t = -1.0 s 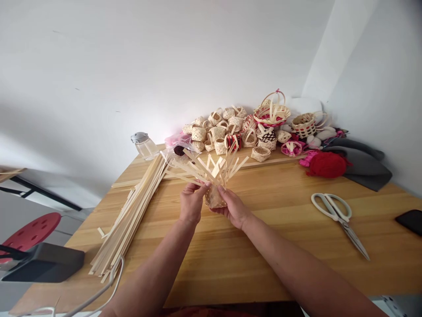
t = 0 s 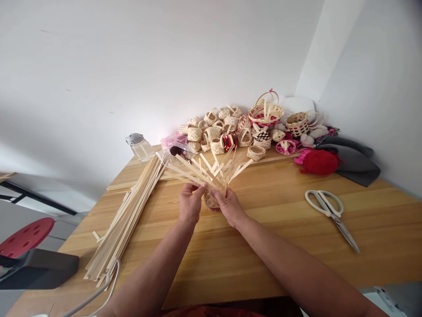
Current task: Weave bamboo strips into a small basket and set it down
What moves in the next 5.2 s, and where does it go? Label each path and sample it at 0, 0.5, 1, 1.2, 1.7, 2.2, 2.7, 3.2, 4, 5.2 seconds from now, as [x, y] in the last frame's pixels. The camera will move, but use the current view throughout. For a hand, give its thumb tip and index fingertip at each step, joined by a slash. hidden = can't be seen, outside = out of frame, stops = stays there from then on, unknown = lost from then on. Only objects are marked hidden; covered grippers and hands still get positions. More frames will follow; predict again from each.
left hand: [206, 183]/[201, 185] [200, 182]/[189, 181] [200, 180]/[197, 178] [199, 180]/[193, 178] [203, 185]/[198, 185] [201, 182]/[195, 182] [201, 182]/[196, 185] [201, 181]/[195, 185] [201, 179]/[195, 182] [211, 187]/[204, 187]

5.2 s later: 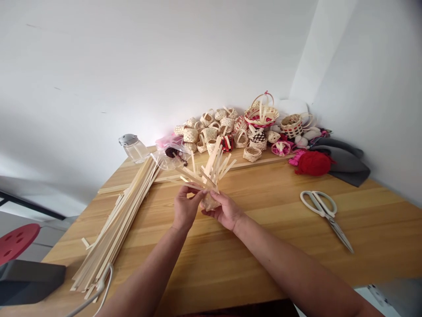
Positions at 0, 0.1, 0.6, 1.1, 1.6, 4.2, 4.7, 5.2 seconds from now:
partly woven small bamboo basket with loose strip ends: [210, 193] [211, 193] [210, 193] [209, 191] [208, 191] [203, 190] stops
left hand: [207, 189]/[200, 189] [207, 190]/[201, 190] [202, 187]/[197, 191] [201, 185]/[195, 186] [204, 192]/[194, 191] [209, 199]/[201, 189] stops
right hand: [210, 190]/[205, 190] [210, 190]/[206, 190] [206, 194]/[210, 190] stops

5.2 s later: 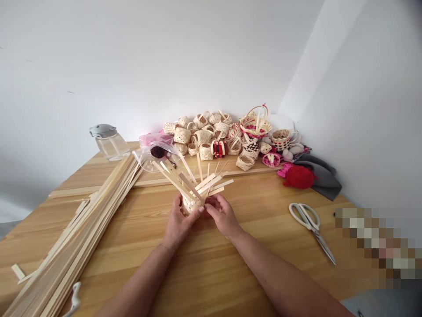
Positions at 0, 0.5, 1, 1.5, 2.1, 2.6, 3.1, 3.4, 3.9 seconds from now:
right hand: [205, 205]/[206, 200] [207, 201]/[205, 209] [205, 203]/[205, 211] [204, 206]/[205, 212] [208, 201]/[206, 201] [206, 203]/[207, 199] [205, 203]/[208, 199] [206, 203]/[208, 198] [206, 203]/[205, 199]

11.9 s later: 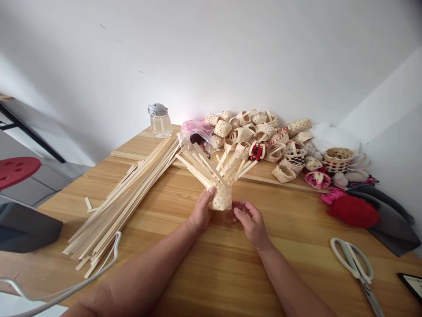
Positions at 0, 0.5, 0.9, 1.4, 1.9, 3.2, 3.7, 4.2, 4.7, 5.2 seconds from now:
left hand: [213, 187]/[221, 187] [211, 183]/[225, 186] [216, 187]/[222, 186] [224, 194]/[217, 182] [229, 199]/[226, 186] [227, 195]/[227, 186] [231, 198]/[228, 189] [233, 202]/[222, 188] [235, 207]/[222, 189] [231, 200]/[218, 185]
right hand: [234, 207]/[232, 203] [234, 208]/[231, 207] [236, 206]/[233, 205] [238, 205]/[235, 206] [236, 206]/[237, 195] [241, 203]/[242, 201] [243, 202]/[243, 208] [248, 200]/[247, 198] [244, 201]/[247, 203] [249, 205]/[249, 209]

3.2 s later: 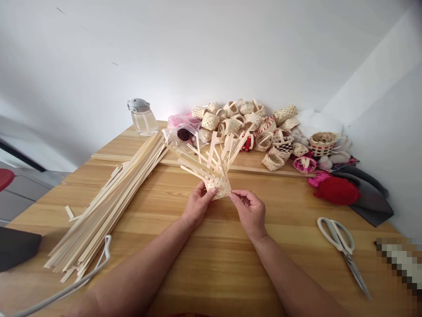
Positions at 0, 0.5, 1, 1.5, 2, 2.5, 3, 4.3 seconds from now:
left hand: [216, 189]/[216, 179] [220, 191]/[218, 182] [223, 195]/[212, 182] [225, 199]/[212, 183] [220, 193]/[208, 179] [217, 189]/[205, 178] [218, 191]/[205, 177] [223, 199]/[213, 182]
right hand: [231, 194]/[232, 193] [232, 193]/[233, 199] [237, 191]/[236, 189] [233, 193]/[236, 194] [238, 196]/[238, 199] [257, 184]/[259, 189] [247, 189]/[247, 184] [224, 199]/[226, 192]

